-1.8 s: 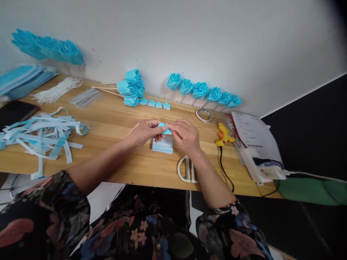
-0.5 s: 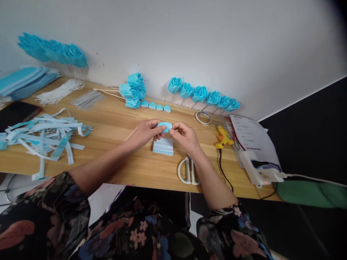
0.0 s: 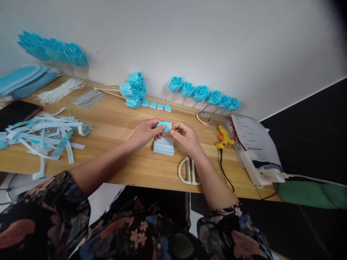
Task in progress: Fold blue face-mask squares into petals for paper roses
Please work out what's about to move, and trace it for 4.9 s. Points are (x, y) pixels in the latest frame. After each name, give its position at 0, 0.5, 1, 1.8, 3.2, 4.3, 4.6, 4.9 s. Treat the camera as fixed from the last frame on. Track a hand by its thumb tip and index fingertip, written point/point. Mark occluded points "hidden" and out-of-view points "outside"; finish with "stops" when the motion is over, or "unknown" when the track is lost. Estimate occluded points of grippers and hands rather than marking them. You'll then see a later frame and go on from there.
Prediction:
blue face-mask square petal: (165, 127) (166, 128) (167, 130) (165, 128) (166, 129) (169, 137) stops
left hand: (168, 127)/(163, 131) (168, 129)/(164, 133) (167, 124)/(164, 130) (168, 129)/(164, 132) (168, 131)/(165, 134) (173, 138)/(165, 141) stops
right hand: (169, 131)/(171, 132) (168, 130)/(170, 132) (168, 130)/(172, 133) (197, 126)/(193, 124) (191, 144)/(189, 146) (178, 138)/(172, 136) (177, 139)/(170, 137) (176, 140)/(170, 138)

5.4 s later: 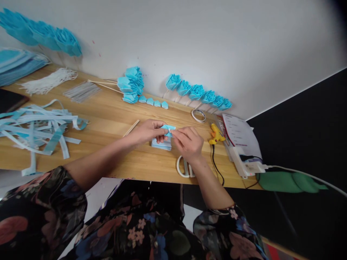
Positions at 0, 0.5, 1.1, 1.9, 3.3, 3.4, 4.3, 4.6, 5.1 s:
right hand: (175, 134)/(169, 133) (175, 134)/(169, 133) (175, 133)/(170, 124) (177, 127)/(176, 117) (186, 137)/(183, 139) stops

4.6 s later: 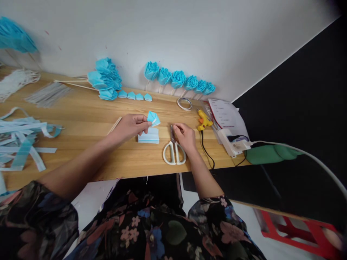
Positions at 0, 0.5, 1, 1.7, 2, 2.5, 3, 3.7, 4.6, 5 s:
small white tape strip: hidden hidden hidden hidden (158, 124) (157, 124) (156, 124) (155, 124) (153, 122) (152, 120)
left hand: (153, 124)/(147, 130) (153, 123)/(148, 131) (152, 123)/(148, 130) (153, 126)/(149, 129) (154, 126)/(150, 129) (155, 126)/(150, 132) (154, 123)/(150, 133) (153, 122)/(149, 132) (153, 121)/(149, 126) (151, 118)/(147, 122)
right hand: (175, 126)/(173, 126) (175, 126)/(173, 127) (177, 124)/(174, 124) (165, 124)/(161, 122) (162, 125)/(158, 124) (162, 127)/(157, 125) (159, 127)/(155, 126) (156, 123)/(153, 112) (153, 120)/(151, 109) (157, 118)/(153, 108)

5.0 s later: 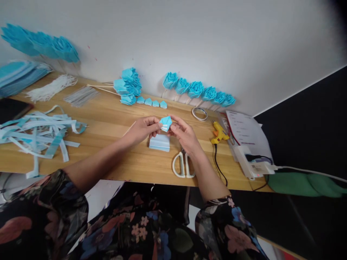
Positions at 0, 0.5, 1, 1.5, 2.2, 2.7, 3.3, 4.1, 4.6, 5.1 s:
small white tape strip: (165, 129) (166, 127) (165, 124) hidden hidden (167, 128) (180, 119) (170, 125) (172, 123) (176, 122)
right hand: (170, 127)/(167, 116) (169, 128)/(169, 117) (178, 122)/(176, 121) (167, 129)/(165, 131) (168, 128)/(165, 131) (170, 127)/(168, 130) (184, 117)/(182, 122) (173, 123)/(171, 126) (176, 122)/(173, 123) (180, 120)/(177, 123)

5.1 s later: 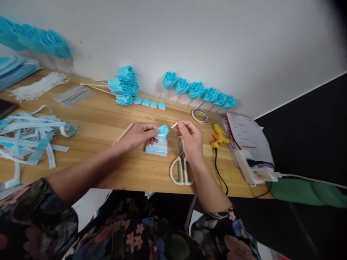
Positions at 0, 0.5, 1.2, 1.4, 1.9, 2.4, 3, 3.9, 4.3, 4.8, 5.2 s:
blue face-mask square petal: (162, 132) (163, 140) (163, 134) (163, 135) (163, 134) (160, 131) stops
small white tape strip: (174, 125) (172, 127) (171, 127) (169, 128) (169, 128) (170, 129) (171, 130) (168, 132) (166, 133) stops
left hand: (161, 132)/(157, 138) (162, 139)/(165, 131) (162, 133)/(164, 124) (161, 133)/(164, 125) (161, 133)/(164, 125) (160, 132)/(163, 120) (159, 134)/(164, 121) (161, 134)/(164, 136) (164, 136)/(163, 139) (163, 137)/(162, 139) (161, 134)/(160, 138)
right hand: (179, 123)/(175, 126) (177, 124)/(174, 127) (175, 126)/(171, 128) (173, 129)/(168, 129) (172, 130)/(166, 129) (171, 131)/(164, 129) (173, 127)/(172, 125) (171, 129)/(168, 127) (168, 130)/(166, 128) (166, 132)/(164, 127) (168, 132)/(166, 125)

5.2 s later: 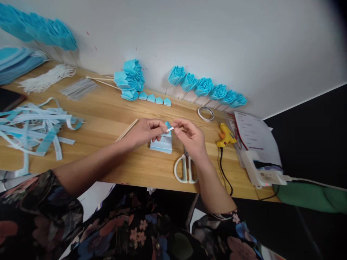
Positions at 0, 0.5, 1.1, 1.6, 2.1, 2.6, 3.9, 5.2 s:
blue face-mask square petal: (168, 128) (168, 128) (165, 124) (164, 123) (164, 121) (166, 122) (163, 122) (164, 124)
left hand: (167, 131)/(165, 134) (168, 130)/(166, 135) (165, 126)/(164, 131) (164, 128)/(164, 133) (163, 124)/(162, 130) (165, 128)/(166, 131) (164, 125)/(162, 130) (163, 127)/(162, 132)
right hand: (174, 129)/(172, 122) (173, 129)/(171, 125) (177, 127)/(175, 125) (170, 130)/(168, 130) (177, 126)/(174, 125) (170, 126)/(167, 125) (170, 124)/(167, 121) (169, 126)/(168, 122)

